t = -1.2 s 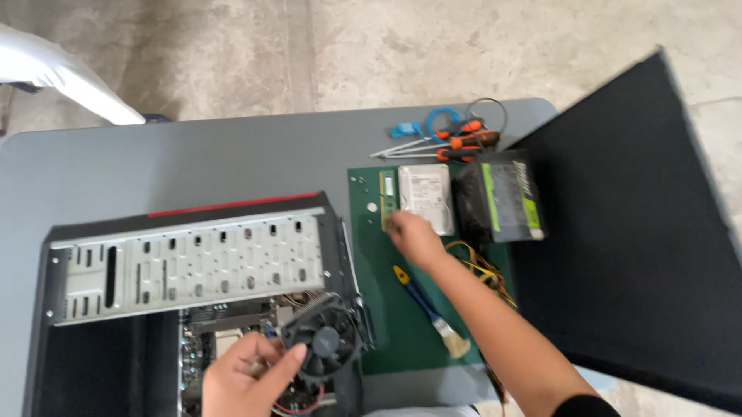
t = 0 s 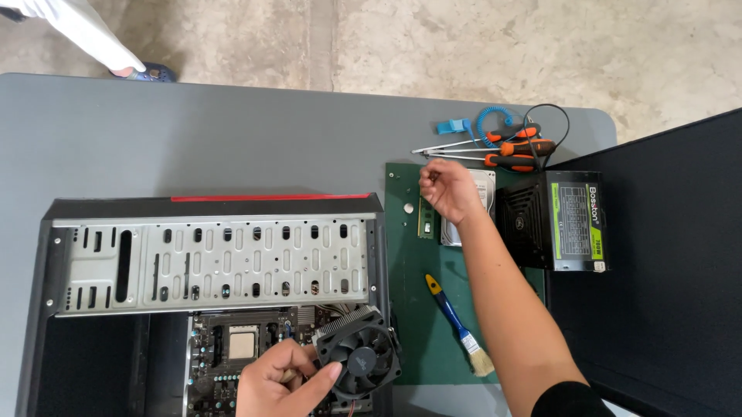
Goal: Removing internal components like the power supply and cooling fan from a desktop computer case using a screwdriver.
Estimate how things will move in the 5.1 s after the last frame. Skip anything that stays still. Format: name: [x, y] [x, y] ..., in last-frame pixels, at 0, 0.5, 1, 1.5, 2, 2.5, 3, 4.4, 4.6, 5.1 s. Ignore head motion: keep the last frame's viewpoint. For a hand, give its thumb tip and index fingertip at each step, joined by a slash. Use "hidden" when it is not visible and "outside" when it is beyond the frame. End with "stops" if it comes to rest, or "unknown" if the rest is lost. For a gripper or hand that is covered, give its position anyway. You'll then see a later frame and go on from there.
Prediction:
black CPU cooling fan with heatsink: [359, 357] [359, 359] [359, 356] [356, 363] [362, 365] [361, 327] [424, 157] [386, 110] stops
silver coin cell battery: [408, 208] [408, 208] [408, 208] [408, 208] [408, 208] [408, 208] [408, 208] [416, 180] [416, 178] [417, 172]
bunch of small screws: [395, 176] [395, 176] [395, 173] [427, 167] hidden hidden hidden hidden hidden hidden
left hand: [335, 367]/[309, 385] [333, 368]/[311, 385] [332, 365]/[309, 384] [330, 372]/[305, 390] [336, 375]/[309, 392] [332, 335]/[305, 350] [422, 149]/[398, 128] [368, 113]/[353, 108] stops
right hand: [431, 166]/[431, 171] [403, 185]/[417, 188] [396, 178]/[408, 180] [427, 152]/[427, 161] [386, 189]/[391, 186] [432, 180]/[439, 177] [447, 249]/[442, 241] [416, 185]/[418, 178] [416, 174]/[417, 170] [427, 205]/[425, 204]

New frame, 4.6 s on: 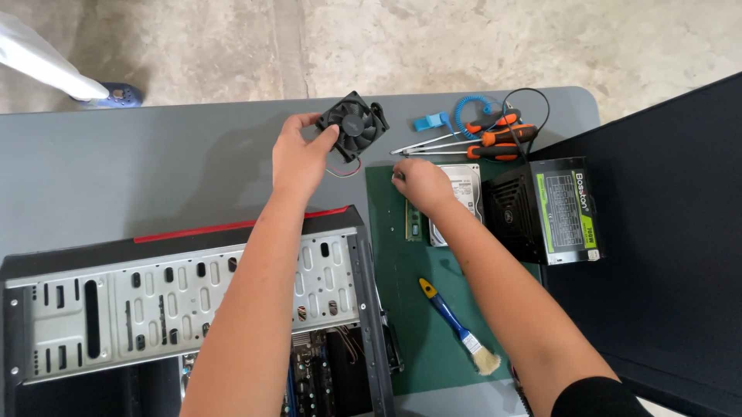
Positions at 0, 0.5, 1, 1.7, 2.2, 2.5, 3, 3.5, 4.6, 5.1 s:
black CPU cooling fan with heatsink: [352, 125] [354, 127] [356, 129] [358, 143] [380, 187] [405, 190] [402, 200] [407, 213] [403, 206] [391, 218]
left hand: [333, 130]/[319, 124] [338, 131]/[323, 123] [338, 133]/[324, 125] [340, 144]/[324, 136] [373, 179]/[349, 166] [402, 182]/[386, 197] [414, 185]/[388, 207] [398, 218]/[384, 218] [398, 227]/[399, 238] [430, 314]/[432, 309]
right hand: [397, 180]/[398, 175] [413, 211]/[410, 210] [392, 225]/[395, 222] [373, 177]/[379, 177] [412, 199]/[414, 197] [418, 207]/[417, 196] [401, 225]/[412, 196] [411, 245]/[404, 199] [423, 231]/[419, 207] [429, 180]/[414, 186]

